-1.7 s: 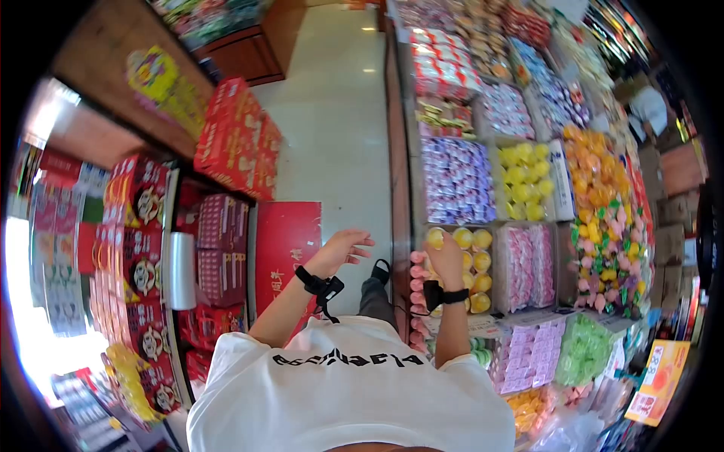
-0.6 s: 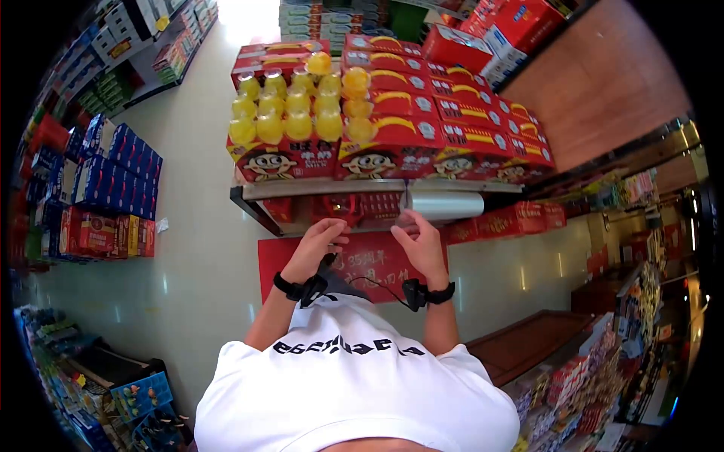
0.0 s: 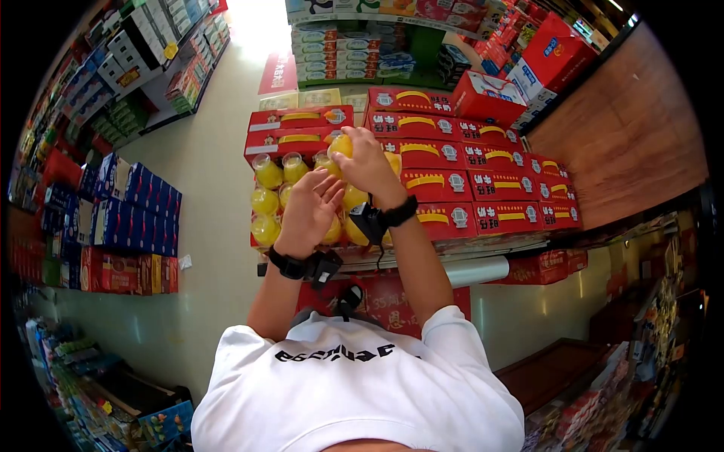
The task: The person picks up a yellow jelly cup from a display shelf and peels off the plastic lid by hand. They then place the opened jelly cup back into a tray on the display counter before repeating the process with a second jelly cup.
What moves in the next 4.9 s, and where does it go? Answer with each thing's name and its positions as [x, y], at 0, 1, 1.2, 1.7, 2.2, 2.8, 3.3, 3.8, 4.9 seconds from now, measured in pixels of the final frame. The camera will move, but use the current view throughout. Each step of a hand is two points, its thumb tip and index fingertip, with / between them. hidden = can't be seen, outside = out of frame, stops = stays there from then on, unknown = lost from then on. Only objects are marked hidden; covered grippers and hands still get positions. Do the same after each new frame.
yellow jelly cup: [340, 147] [399, 296] [416, 364] outside outside outside outside outside hidden
left hand: [320, 168]/[327, 164] [390, 297]/[382, 292] [408, 366]/[403, 360] outside outside outside outside outside outside
right hand: [336, 149]/[347, 123] [384, 309]/[420, 294] [401, 370]/[438, 369] outside outside outside outside outside outside

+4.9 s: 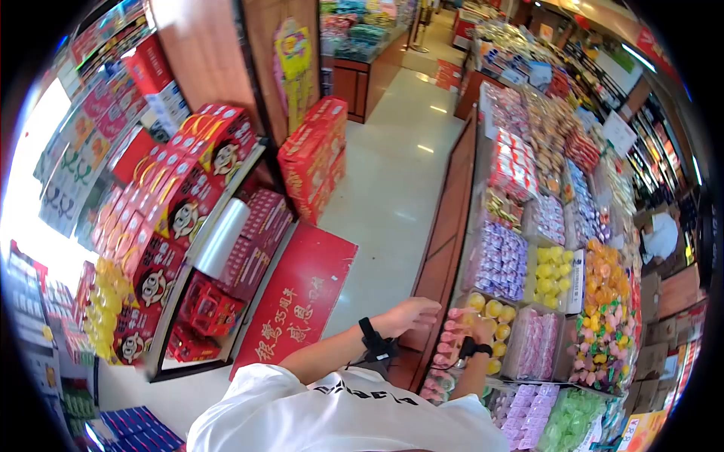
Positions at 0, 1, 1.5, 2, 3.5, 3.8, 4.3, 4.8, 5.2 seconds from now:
yellow jelly cup: [121, 287] [121, 287] [119, 287] [131, 298] [345, 408] [396, 403] [485, 347] [481, 331] [476, 331]
left hand: [434, 300]/[441, 305] [161, 305]/[167, 304] [120, 297]/[121, 293] [122, 298]/[127, 295] [356, 395]/[363, 397] [404, 399]/[409, 397] [488, 348]/[487, 341] [484, 328]/[478, 322] [477, 331]/[473, 324]
right hand: [473, 312]/[474, 318] [166, 305]/[165, 294] [119, 295]/[111, 275] [128, 304]/[125, 286] [333, 413]/[355, 403] [389, 408]/[410, 399] [479, 348]/[490, 344] [474, 330]/[474, 328] [469, 335]/[472, 335]

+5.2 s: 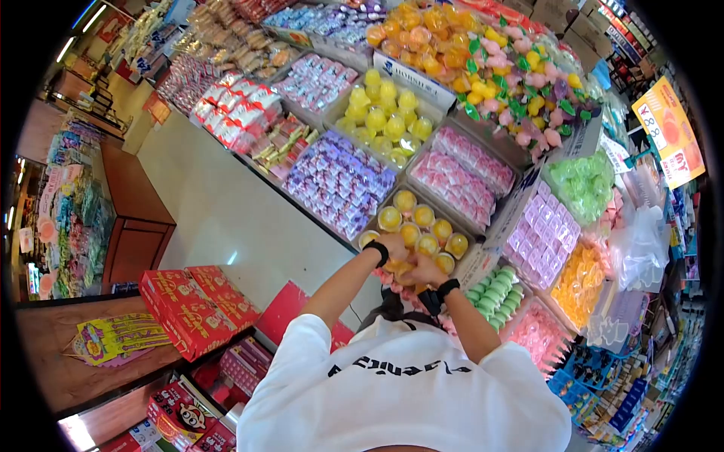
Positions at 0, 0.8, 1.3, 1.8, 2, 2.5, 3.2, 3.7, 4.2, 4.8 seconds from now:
left hand: [405, 254]/[396, 249] [391, 255]/[389, 252] [397, 252]/[393, 247] [419, 254]/[409, 240] [402, 300]/[399, 287] [326, 420]/[328, 419] outside outside outside outside
right hand: [403, 276]/[406, 266] [398, 276]/[410, 260] [402, 270]/[407, 255] [402, 275]/[407, 263] [398, 286]/[400, 272] [345, 406]/[338, 397] outside outside stops

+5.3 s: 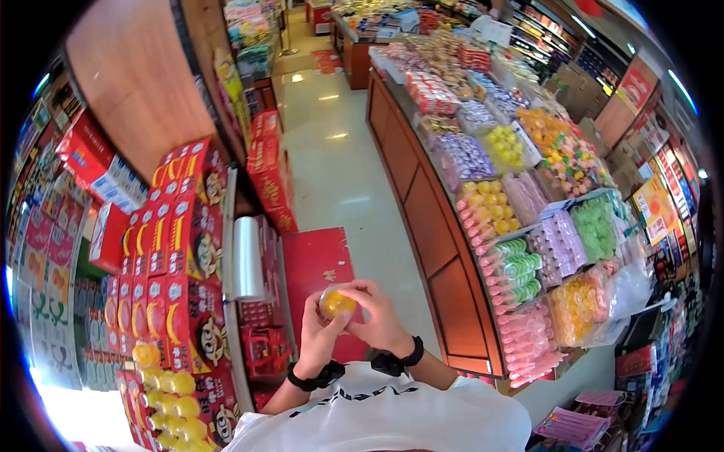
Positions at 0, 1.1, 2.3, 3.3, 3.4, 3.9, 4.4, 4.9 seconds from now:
yellow jelly cup: [337, 303] [491, 229] hidden hidden hidden hidden hidden hidden
yellow jelly cup: [145, 354] [145, 354] [145, 354] [145, 354] [145, 354] [145, 354] [145, 356] [164, 318]
left hand: [345, 307]/[330, 289] [501, 227]/[495, 220] [504, 202]/[503, 206] [375, 263]/[377, 259] [349, 269]/[350, 264] [176, 334]/[169, 332] [148, 362]/[148, 360] [163, 329]/[161, 331]
right hand: [345, 316]/[342, 288] [503, 225]/[507, 212] [482, 230]/[483, 224] [391, 257]/[385, 241] [364, 261]/[357, 245] [189, 327]/[177, 314] [142, 362]/[126, 348] [154, 320]/[148, 305]

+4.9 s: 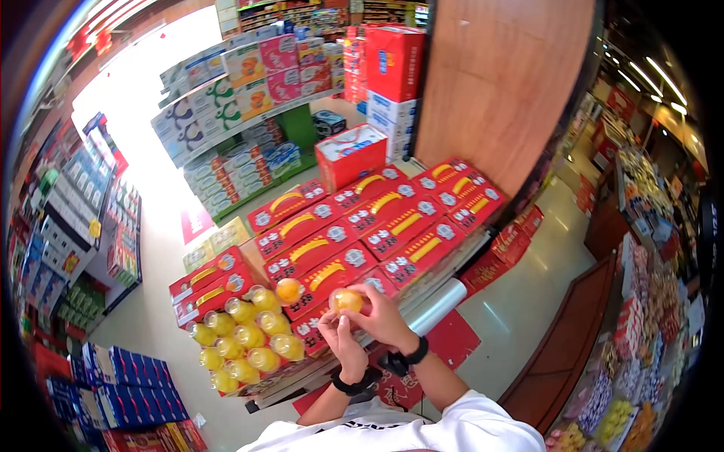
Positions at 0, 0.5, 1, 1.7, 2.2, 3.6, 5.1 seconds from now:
yellow jelly cup: [347, 302] [520, 387] [543, 449] [572, 451] outside hidden hidden
left hand: [340, 315]/[334, 310] [522, 391]/[522, 375] [548, 448]/[551, 442] [578, 448]/[578, 447] outside [535, 418]/[531, 413] [301, 302]/[291, 291]
right hand: [347, 308]/[353, 286] [528, 393]/[530, 384] [559, 450]/[550, 448] outside outside [588, 427]/[597, 422] [288, 290]/[279, 274]

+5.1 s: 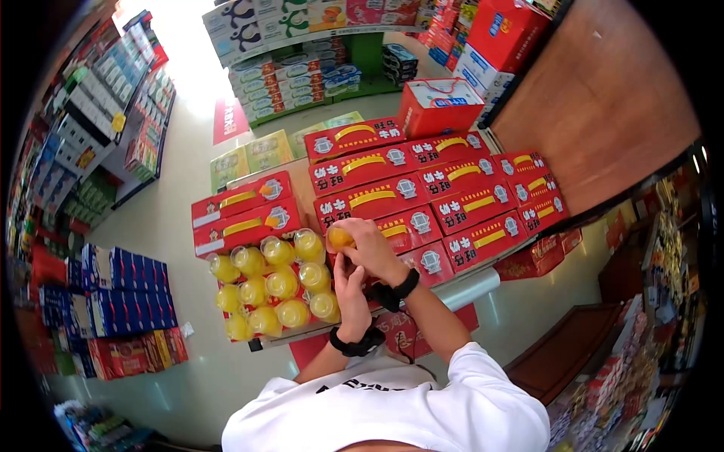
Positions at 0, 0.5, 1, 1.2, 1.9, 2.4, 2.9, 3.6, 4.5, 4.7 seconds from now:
yellow jelly cup: [340, 237] [462, 305] [513, 441] outside outside outside outside outside hidden hidden
left hand: [357, 264]/[345, 245] [456, 296]/[454, 291] [516, 437]/[514, 434] outside outside outside outside outside [482, 428]/[475, 430] [476, 419]/[466, 418]
right hand: [342, 243]/[337, 223] [461, 316]/[476, 296] [511, 446]/[526, 444] outside outside outside outside outside [482, 449]/[492, 443] [471, 445]/[481, 437]

